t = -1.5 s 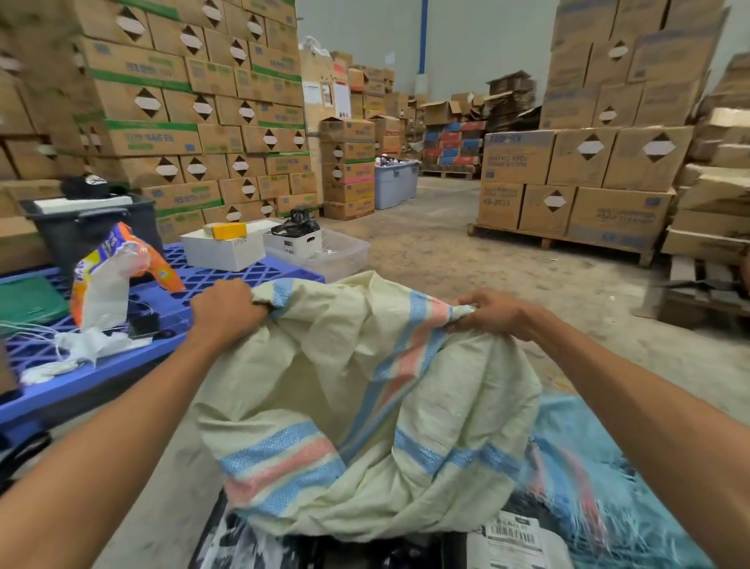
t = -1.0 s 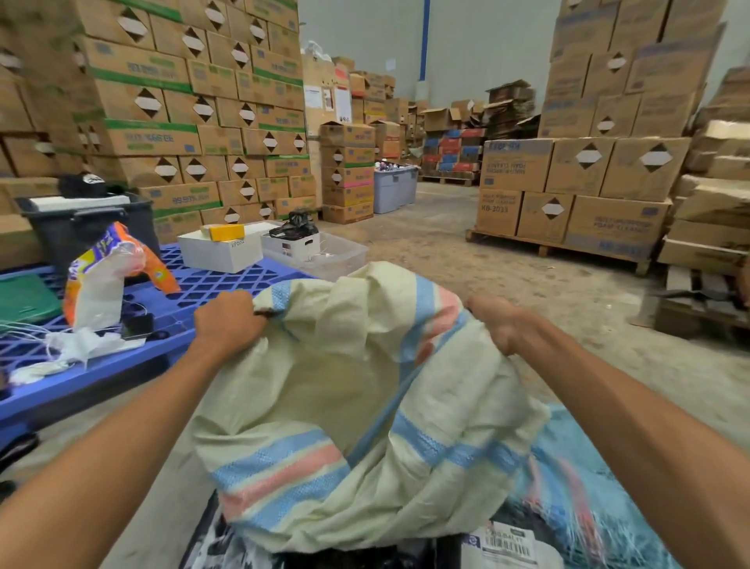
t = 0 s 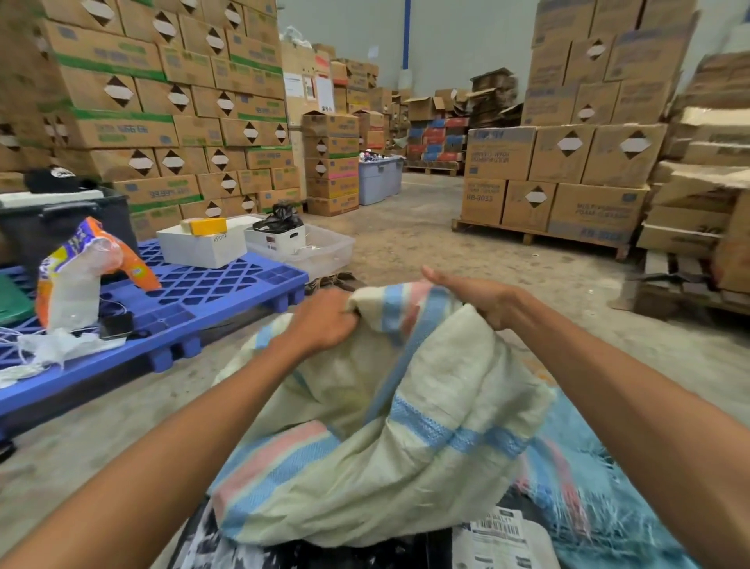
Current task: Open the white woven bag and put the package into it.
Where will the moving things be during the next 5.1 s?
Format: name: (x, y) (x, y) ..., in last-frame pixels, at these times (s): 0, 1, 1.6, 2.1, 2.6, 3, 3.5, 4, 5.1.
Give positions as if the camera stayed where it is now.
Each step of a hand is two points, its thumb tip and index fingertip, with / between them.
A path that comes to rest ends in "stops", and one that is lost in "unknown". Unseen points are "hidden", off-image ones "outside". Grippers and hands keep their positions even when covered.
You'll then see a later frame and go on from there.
white woven bag with stripes: (387, 422) (309, 411) (339, 418) (334, 424) (368, 411) (423, 340) (401, 358) (357, 351) (344, 405)
left hand: (353, 310)/(349, 310) (235, 260)/(218, 289) (208, 291)/(178, 313) (271, 306)/(271, 306) (300, 290)/(249, 252) (382, 351)/(321, 338) (229, 338)/(224, 341) (233, 295)/(216, 291) (340, 465)/(335, 475)
right hand: (414, 282)/(407, 308) (452, 357)/(449, 327) (471, 299)/(455, 332) (412, 397)/(439, 302) (458, 289)/(448, 293) (503, 239)/(473, 247) (530, 335)/(532, 302) (445, 304)/(469, 303) (356, 344)/(369, 326)

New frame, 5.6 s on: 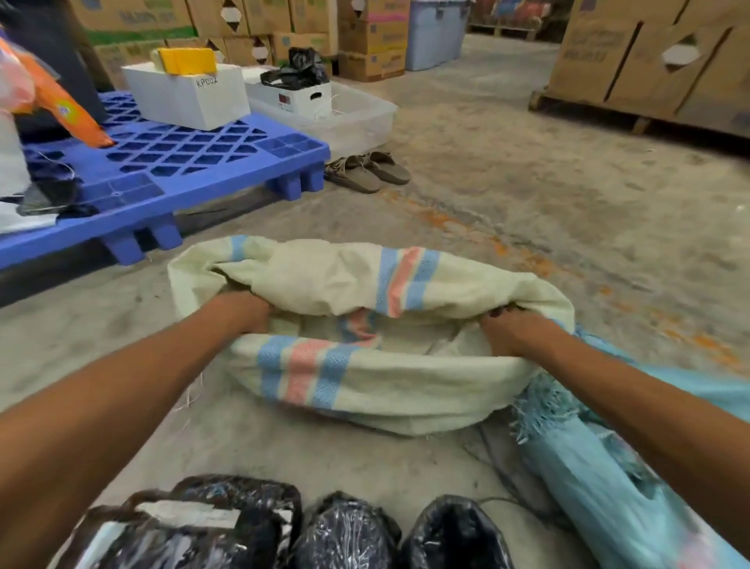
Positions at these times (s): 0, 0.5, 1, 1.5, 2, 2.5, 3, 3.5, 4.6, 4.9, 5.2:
white woven bag with stripes: (375, 334) (384, 330) (364, 346) stops
flat black taped package: (176, 540) (176, 540) (176, 540) outside (206, 530) (320, 289) (284, 297) (296, 315) (258, 331) stops
black cylindrical package with label: (455, 537) (455, 537) (455, 537) (440, 535) (466, 494) (486, 291) (460, 314) (437, 315) (444, 315) stops
flat black package with shipping label: (240, 493) (240, 493) (240, 493) (240, 493) (240, 493) (240, 493) (240, 493) (240, 493) (210, 549) (198, 549) (229, 384)
small round black package: (346, 535) (346, 535) (346, 535) (346, 535) (346, 535) (346, 535) (346, 535) (346, 535) (338, 553) (335, 555) (392, 343)
left hand: (273, 341)/(274, 301) (328, 344)/(331, 290) (246, 411)/(236, 332) outside outside (318, 265)/(316, 276) (290, 279)/(261, 296) (290, 307)/(253, 301) outside (184, 554)/(123, 568) (202, 340)/(197, 367)
right hand: (479, 356)/(479, 302) (420, 319)/(434, 267) (382, 498)/(381, 358) outside/(442, 519) (467, 552)/(504, 405) (478, 243)/(468, 272) (448, 275)/(471, 290) (417, 299)/(462, 293) outside/(353, 501) outside/(351, 524) (376, 370)/(404, 325)

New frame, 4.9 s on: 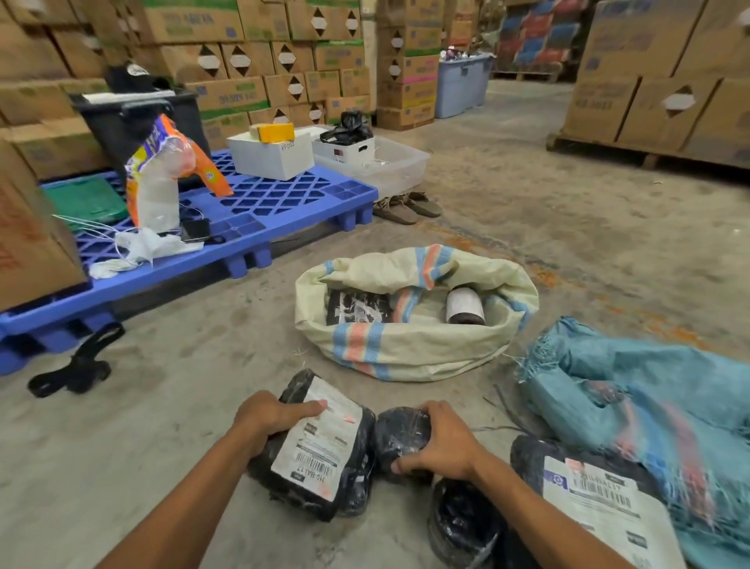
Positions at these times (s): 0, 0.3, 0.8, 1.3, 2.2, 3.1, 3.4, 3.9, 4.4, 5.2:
flat black package with shipping label: (313, 443) (335, 341) (363, 299) (360, 300) (357, 300) (357, 300) (357, 300) (357, 300) hidden hidden
small round black package: (402, 438) (435, 315) (425, 299) (428, 311) (430, 309) (430, 309) (430, 309) hidden hidden hidden
flat black taped package: (355, 493) (355, 493) (355, 493) (355, 493) (330, 457) (354, 380) (363, 280) (369, 281) (368, 286) (359, 288)
large black package with wide label: (598, 504) (598, 504) hidden hidden (589, 526) (568, 416) (489, 299) (448, 295) (440, 297) (451, 302)
flat black package with shipping label: hidden hidden hidden hidden outside outside outside hidden hidden (575, 536)
left hand: (331, 406)/(292, 423) (335, 302)/(326, 321) (361, 271)/(360, 283) (350, 286)/(328, 287) (327, 446)/(294, 472) (356, 365)/(345, 364) (365, 260)/(356, 270) (374, 265)/(361, 277) (366, 269)/(333, 268) (447, 466)/(392, 418)
right hand: (394, 470)/(412, 414) (427, 321)/(442, 301) (415, 306)/(429, 279) (421, 321)/(435, 290) (535, 504)/(539, 441) (546, 356)/(573, 381) (497, 256)/(504, 282) (454, 261)/(462, 284) (443, 277)/(476, 271) (547, 503)/(646, 484)

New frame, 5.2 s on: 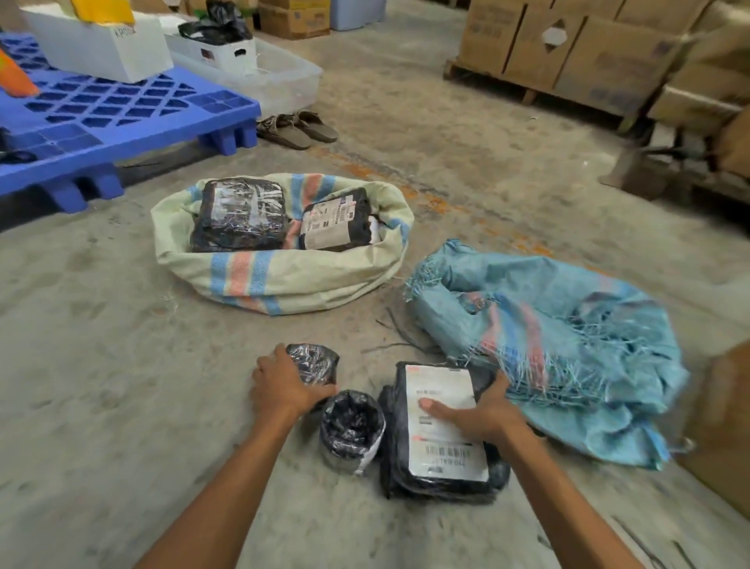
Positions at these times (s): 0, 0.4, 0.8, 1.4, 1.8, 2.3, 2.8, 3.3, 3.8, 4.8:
small black wrapped package: (311, 366) (299, 355) (305, 336) (292, 181) (287, 194) (266, 193) (251, 195) (245, 193) stops
flat black package with shipping label: (445, 425) (437, 423) (417, 415) (364, 178) (337, 198) (319, 212) (319, 206) (322, 213) stops
black cylindrical package with label: (352, 431) (352, 431) (352, 431) (352, 431) (352, 431) (352, 431) (352, 431) (352, 431) (330, 440) (269, 177)
black package with orange sticker: hidden hidden (442, 492) (442, 492) (442, 492) (442, 492) (442, 492) (442, 492) (433, 450) (358, 191)
left hand: (339, 388)/(282, 352) (323, 378)/(278, 343) (331, 353)/(283, 320) (315, 184)/(275, 161) (309, 202)/(271, 170) (291, 188)/(246, 166) (275, 181)/(224, 165) (331, 277)/(306, 249) (356, 487)/(324, 409) (294, 142)/(261, 179)
right hand: (424, 402)/(503, 372) (412, 397)/(470, 419) (415, 371)/(467, 373) (370, 146)/(403, 144) (343, 172)/(379, 175) (308, 202)/(350, 182) (321, 189)/(359, 186) (379, 267)/(389, 258) (425, 430)/(491, 436) (379, 172)/(392, 177)

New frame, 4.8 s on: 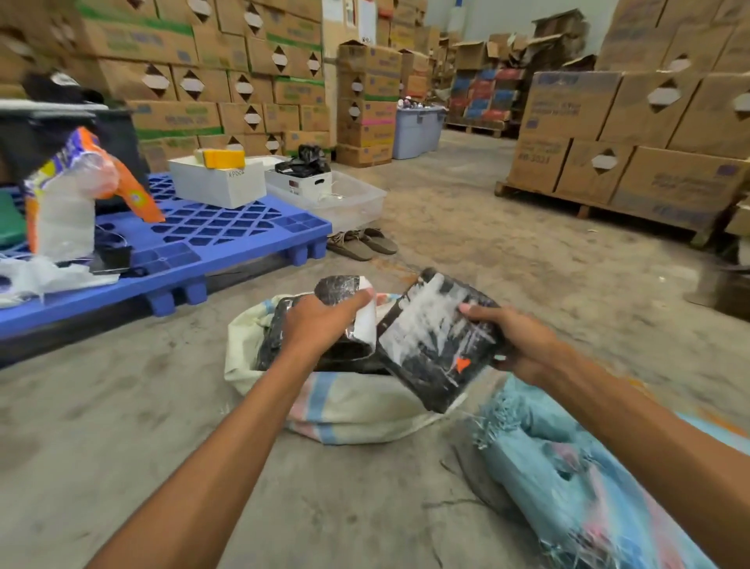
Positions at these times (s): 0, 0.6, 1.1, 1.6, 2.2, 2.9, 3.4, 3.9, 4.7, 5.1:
white woven bag with stripes: (348, 389) (348, 389) (348, 389) (348, 389) (359, 386) (366, 367) (359, 369) (353, 361) (393, 322) (394, 350)
black cylindrical package with label: (346, 314) (320, 291) (356, 295) (355, 289) stops
black package with orange sticker: (437, 338) (391, 298) (390, 307) stops
left hand: (374, 285)/(336, 310) (341, 268)/(316, 283) (377, 274)/(340, 271) (321, 269)/(297, 280) (268, 402)/(282, 400) (243, 345)/(244, 350) (250, 358)/(261, 361) (238, 284)/(240, 285) (252, 234)/(260, 261) (237, 365)/(238, 366)
right hand: (455, 312)/(466, 313) (378, 270)/(393, 288) (389, 281)/(398, 289) (432, 288)/(440, 290) (440, 371)/(443, 378) (467, 301)/(470, 315) (464, 325)/(459, 330) (444, 284)/(444, 282) (495, 222)/(483, 222) (480, 278)/(472, 310)

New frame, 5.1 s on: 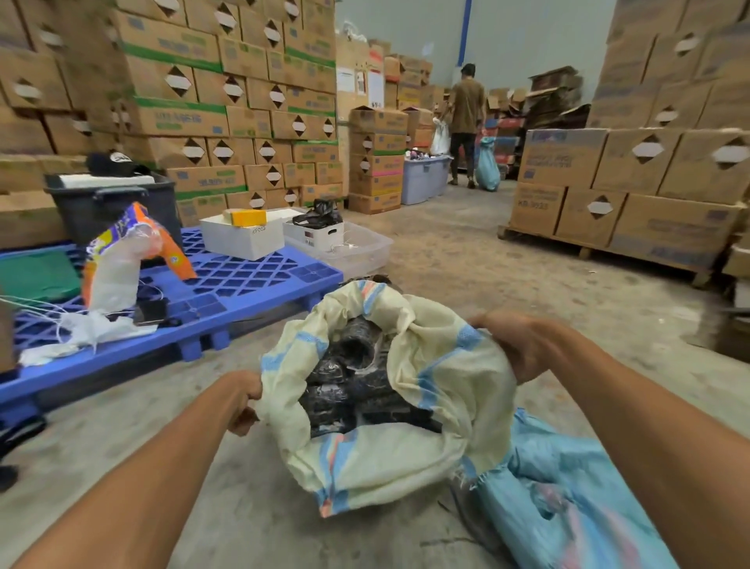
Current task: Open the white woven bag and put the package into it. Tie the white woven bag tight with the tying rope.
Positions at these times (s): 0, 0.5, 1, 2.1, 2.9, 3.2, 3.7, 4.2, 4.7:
white woven bag with stripes: (387, 399) (374, 365) (372, 385) (408, 290) (412, 169) (392, 150) (387, 140) (406, 101) (377, 192)
left hand: (259, 410)/(260, 411) (294, 246)/(293, 254) (273, 331)/(253, 338) (282, 33)/(288, 49) outside outside outside outside outside
right hand: (458, 337)/(455, 363) (472, 237)/(471, 249) (456, 282)/(468, 301) outside outside (499, 118)/outside outside outside (401, 214)/(467, 103)

